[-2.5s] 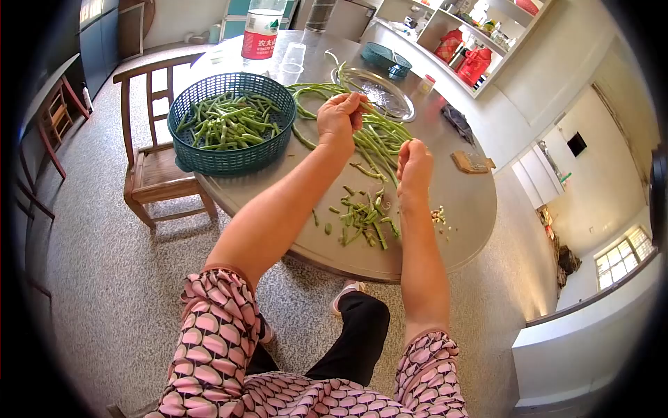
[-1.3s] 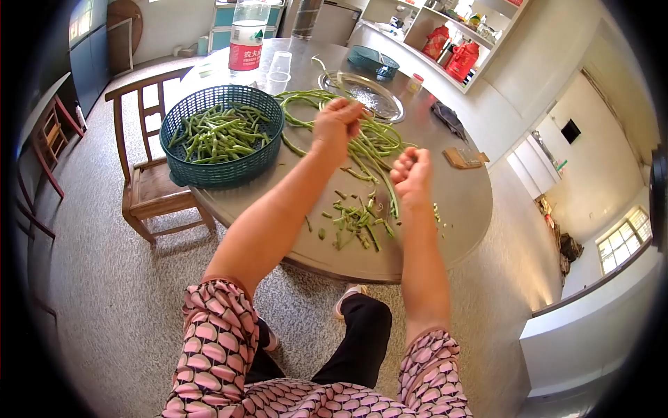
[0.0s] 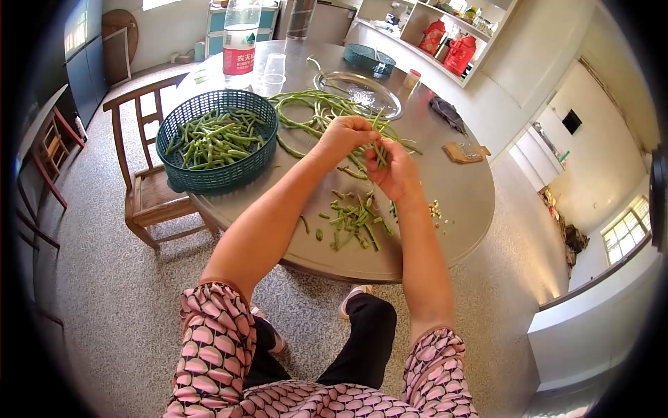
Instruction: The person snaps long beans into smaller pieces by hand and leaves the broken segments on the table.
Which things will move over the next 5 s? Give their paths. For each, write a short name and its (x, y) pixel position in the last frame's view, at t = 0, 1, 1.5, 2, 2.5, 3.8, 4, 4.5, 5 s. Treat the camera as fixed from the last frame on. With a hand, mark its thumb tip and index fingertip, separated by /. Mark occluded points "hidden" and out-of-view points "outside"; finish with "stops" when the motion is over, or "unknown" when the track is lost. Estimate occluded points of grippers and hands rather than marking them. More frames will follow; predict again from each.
green long bean: (377, 147) (373, 142) (392, 146) (361, 142) (389, 136) hidden hidden hidden hidden
green long bean: hidden hidden hidden hidden hidden (426, 46) (425, 69) (349, 99) (341, 120)
left hand: (377, 137)/(381, 135) (371, 137)/(368, 142) (342, 114)/(342, 119) (363, 126)/(357, 125) (352, 129)/(350, 130) (368, 128)/(370, 126) (348, 104)/(347, 103) (356, 106)/(361, 106) (333, 99)/(343, 96)
right hand: (386, 141)/(377, 142) (384, 137)/(376, 136) (381, 141)/(385, 141) (367, 143)/(368, 150) (375, 126)/(376, 130) (436, 27)/(435, 26) (443, 50)/(440, 51) (390, 99)/(384, 96) (385, 136)/(346, 155)

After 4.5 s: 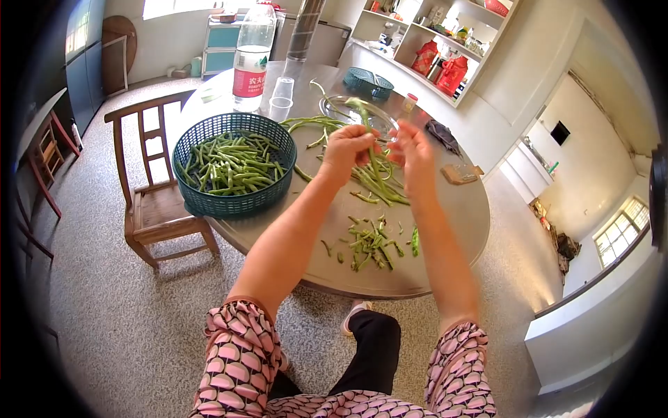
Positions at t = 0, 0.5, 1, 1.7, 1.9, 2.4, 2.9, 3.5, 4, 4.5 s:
green long bean: (367, 131) (359, 151) (369, 158) (376, 158) (364, 151) (350, 152) (341, 147) (386, 152) (385, 164) (377, 149)
left hand: (374, 138)/(378, 138) (350, 129)/(359, 126) (361, 134)/(371, 129) (364, 138)/(375, 135) (350, 127)/(360, 121) (330, 130)/(337, 127) (339, 129)/(348, 127) (378, 144)/(383, 143) (390, 169)/(388, 171) (388, 155)/(387, 161)
right hand: (405, 132)/(398, 128) (402, 167)/(366, 184) (398, 171)/(372, 199) (383, 181)/(376, 202) (386, 179)/(372, 195) (380, 183)/(372, 201) (372, 203)/(367, 203) (410, 168)/(402, 181) (397, 172)/(385, 178) (404, 173)/(397, 180)

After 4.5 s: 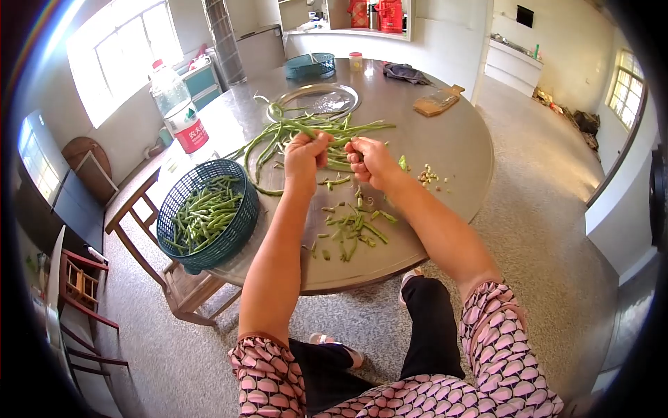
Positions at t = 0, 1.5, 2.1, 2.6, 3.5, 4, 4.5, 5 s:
green long bean: (311, 133) (316, 126) (331, 129) (326, 138) (324, 149) (336, 145) (345, 157) (315, 142)
bunch of snapped bean pieces: (358, 157) (344, 162) (354, 164) (352, 155) (349, 164) (358, 167) (360, 167) (385, 133)
left hand: (323, 133)/(326, 139) (321, 134)/(325, 131) (335, 138)/(336, 141) (316, 131)/(320, 130) (312, 131)/(318, 143) (353, 152)/(348, 158) (339, 152)/(329, 167) (347, 141)/(346, 143)
right hand: (354, 139)/(350, 150) (336, 144)/(336, 167) (351, 130)/(342, 150) (343, 137)/(344, 154) (336, 146)/(338, 164) (349, 131)/(345, 145) (341, 143)/(340, 155) (372, 125)/(375, 125)

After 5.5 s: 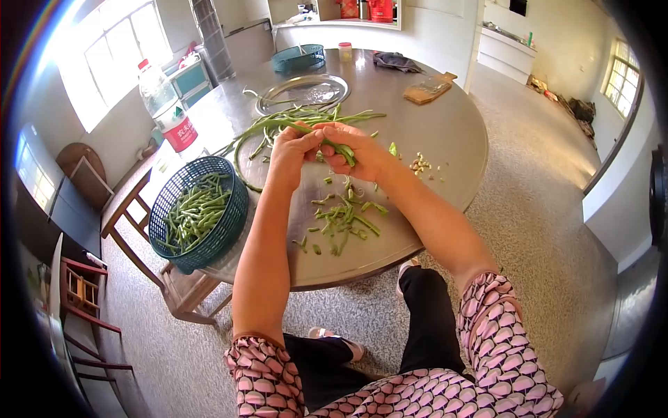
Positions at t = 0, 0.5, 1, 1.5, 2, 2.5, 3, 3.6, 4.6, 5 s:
green long bean: (308, 131) (284, 131) (308, 128) (302, 125) (311, 138) (315, 144) (316, 140) (316, 133) hidden hidden
bunch of snapped bean pieces: (345, 154) (363, 135) (345, 155) (350, 147) (352, 143) (344, 151) (340, 155) (343, 152) (378, 124) (311, 108)
left hand: (319, 130)/(316, 134) (318, 127)/(310, 125) (324, 134)/(319, 125) (307, 124)/(311, 121) (296, 120)/(312, 124) (303, 126)/(311, 122) (306, 125)/(307, 130) (290, 119)/(302, 123) (340, 172)/(333, 165) (331, 162)/(338, 154)
right hand: (331, 125)/(321, 134) (359, 117)/(358, 117) (329, 132)/(322, 134) (339, 130)/(335, 127) (344, 123)/(340, 121) (328, 126)/(322, 128) (323, 134)/(316, 129) (328, 132)/(322, 126) (377, 103)/(374, 109) (304, 84)/(299, 89)

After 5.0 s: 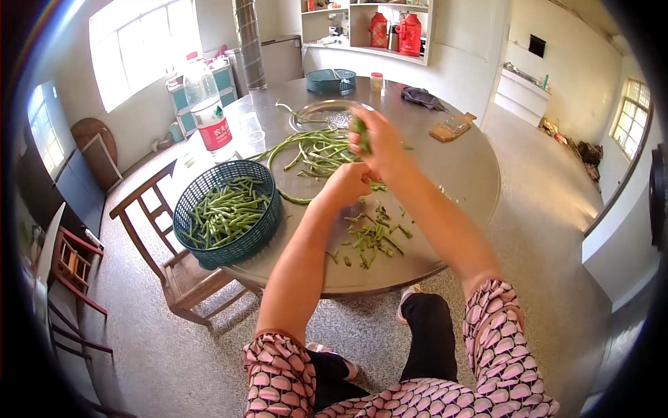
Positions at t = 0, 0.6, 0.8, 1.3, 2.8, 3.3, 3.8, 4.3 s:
thin pale long bean: hidden hidden hidden (330, 103) (365, 195) (368, 191) (377, 197) (364, 172)
left hand: (366, 184)/(373, 178) (356, 166)/(353, 161) (326, 153)/(327, 150) (309, 150)/(307, 146) (350, 152)/(350, 160) (365, 164)/(364, 174) (344, 149)/(339, 151) (360, 167)/(354, 164)
right hand: (358, 111)/(352, 115) (279, 127)/(279, 124) (343, 150)/(344, 147) (352, 115)/(352, 116) (365, 149)/(362, 160) (370, 152)/(368, 149) (356, 166)/(353, 166) (364, 157)/(364, 160)

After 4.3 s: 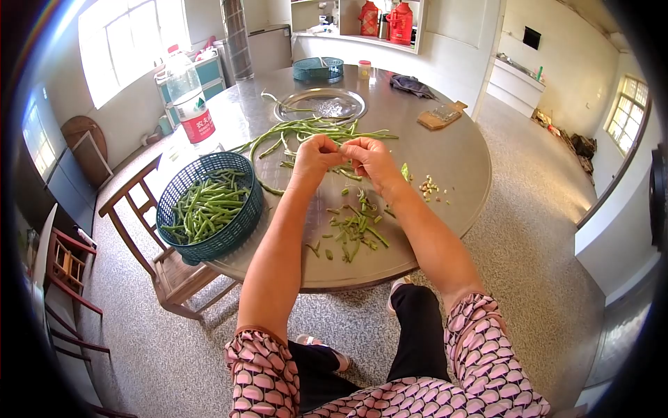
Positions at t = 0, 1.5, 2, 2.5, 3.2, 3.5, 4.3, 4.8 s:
thin pale long bean: (345, 162) (336, 156) (341, 150) (350, 186) (349, 183) (336, 184) (307, 214) (315, 211)
left hand: (341, 157)/(335, 153) (329, 150)/(328, 152) (329, 145)/(328, 147) (288, 128)/(288, 131) (306, 131)/(304, 134) (285, 129)/(281, 132) (339, 153)/(340, 161) (331, 143)/(329, 152)
right hand: (345, 147)/(345, 149) (342, 154)/(339, 147) (366, 142)/(361, 140) (331, 162)/(327, 175) (332, 159)/(332, 171) (334, 175)/(333, 189) (367, 145)/(372, 138) (374, 123)/(374, 127)

